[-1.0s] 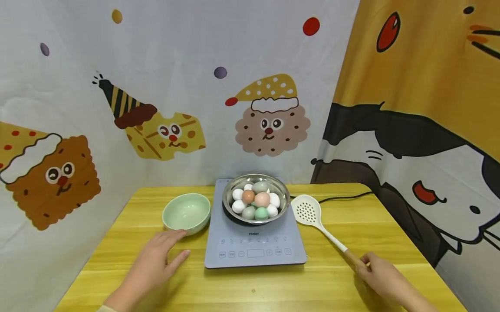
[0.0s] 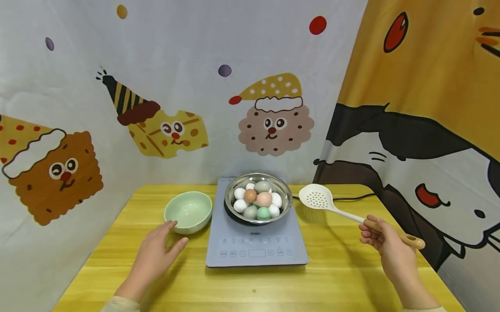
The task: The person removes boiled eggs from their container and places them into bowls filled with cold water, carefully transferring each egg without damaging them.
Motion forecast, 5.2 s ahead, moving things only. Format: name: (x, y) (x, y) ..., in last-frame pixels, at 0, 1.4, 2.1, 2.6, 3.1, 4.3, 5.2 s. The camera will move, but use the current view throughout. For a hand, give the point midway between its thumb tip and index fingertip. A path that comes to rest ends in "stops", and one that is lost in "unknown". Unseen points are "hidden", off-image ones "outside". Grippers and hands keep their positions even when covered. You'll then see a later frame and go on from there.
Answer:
white slotted spoon with wooden handle: (348, 215) (308, 196) (276, 200) (281, 205) (282, 202) (216, 212) (279, 183)
pale pink egg: (264, 199) (256, 201) (241, 205) (237, 201) (238, 196) (184, 214) (187, 216)
left hand: (181, 231) (172, 221) stops
right hand: (373, 215) (332, 203) (293, 210) (307, 203) (317, 196) (230, 213) (290, 208)

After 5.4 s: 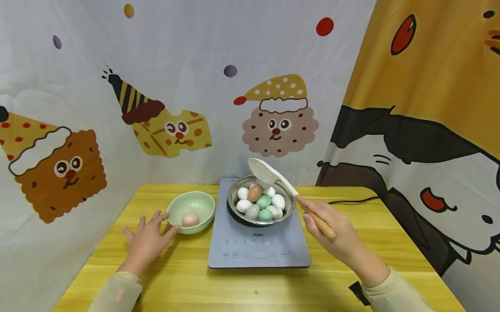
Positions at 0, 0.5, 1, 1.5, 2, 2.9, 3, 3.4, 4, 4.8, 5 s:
white slotted spoon with wooden handle: (287, 187) (284, 196) (276, 207) (276, 212) (285, 211) (263, 200) (252, 200) (227, 211) (209, 213) (290, 183) (289, 184)
brown egg: (255, 192) (253, 197) (243, 206) (244, 207) (247, 203) (229, 188) (219, 188) (188, 211) (186, 222) (190, 216) (190, 216)
right hand: (303, 210) (301, 213) (296, 231) (300, 235) (320, 212) (300, 197) (289, 197) (252, 207) (224, 235) (303, 210) (303, 211)

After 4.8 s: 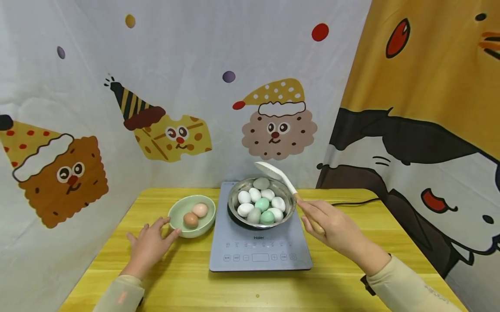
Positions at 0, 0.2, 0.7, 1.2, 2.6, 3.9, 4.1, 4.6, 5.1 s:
white slotted spoon with wooden handle: (288, 185) (288, 185) (289, 187) (285, 190) (283, 218) (285, 207) (267, 203) (224, 215) (211, 214)
gray egg: (261, 184) (261, 184) (259, 183) (256, 191) (248, 212) (246, 199) (228, 196) (191, 215) (184, 215)
right hand: (302, 211) (302, 213) (304, 207) (303, 209) (311, 249) (321, 206) (301, 200) (250, 211) (228, 217)

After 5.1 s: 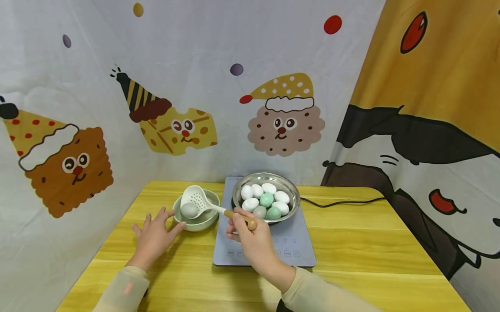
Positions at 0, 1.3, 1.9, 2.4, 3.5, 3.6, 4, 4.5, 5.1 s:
white slotted spoon with wooden handle: (217, 209) (305, 190) (302, 201) (307, 200) (314, 195) (312, 199) (305, 202) (300, 203) (275, 200)
gray egg: (189, 210) (201, 215) stops
mint green egg: (273, 213) (273, 213) (273, 213) (271, 213) (259, 211) (259, 211) (253, 209) (251, 197) (230, 191)
right hand: (234, 213) (328, 215) (328, 222) (338, 214) (355, 194) (353, 195) (347, 195) (345, 196) (316, 196)

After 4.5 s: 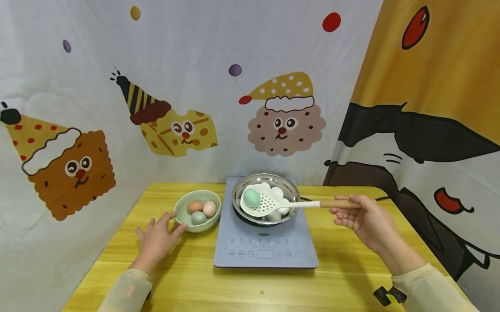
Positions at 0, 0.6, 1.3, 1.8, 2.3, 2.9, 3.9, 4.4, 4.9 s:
white slotted spoon with wooden handle: (300, 205) (275, 202) (225, 213) (222, 212) (230, 204) (287, 207) (287, 205) (294, 209) (294, 211)
mint green egg: (252, 198) (230, 192) (186, 211) (184, 216) stops
right hand: (345, 197) (315, 197) (250, 208) (240, 215) (253, 213) (311, 234) (314, 213) (329, 212) (336, 208)

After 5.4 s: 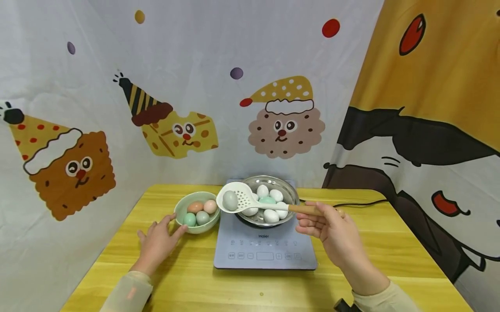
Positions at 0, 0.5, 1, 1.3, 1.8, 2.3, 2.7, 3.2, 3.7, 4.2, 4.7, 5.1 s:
white slotted spoon with wooden handle: (273, 207) (235, 212) (228, 210) (242, 196) (282, 206) (279, 214) (286, 214) (292, 214) (290, 214) (275, 210) (243, 211) (238, 212)
gray egg: (230, 200) (198, 211) (192, 219) (197, 222) stops
white egg: (250, 211) (250, 211) (250, 211) (250, 211) (250, 211) (248, 210) (248, 211) (248, 207) (248, 203) (233, 200) (198, 207) (200, 210)
right hand: (310, 203) (260, 209) (246, 217) (263, 218) (303, 232) (300, 237) (317, 234) (328, 215) (330, 214) (315, 210) (275, 209) (263, 211)

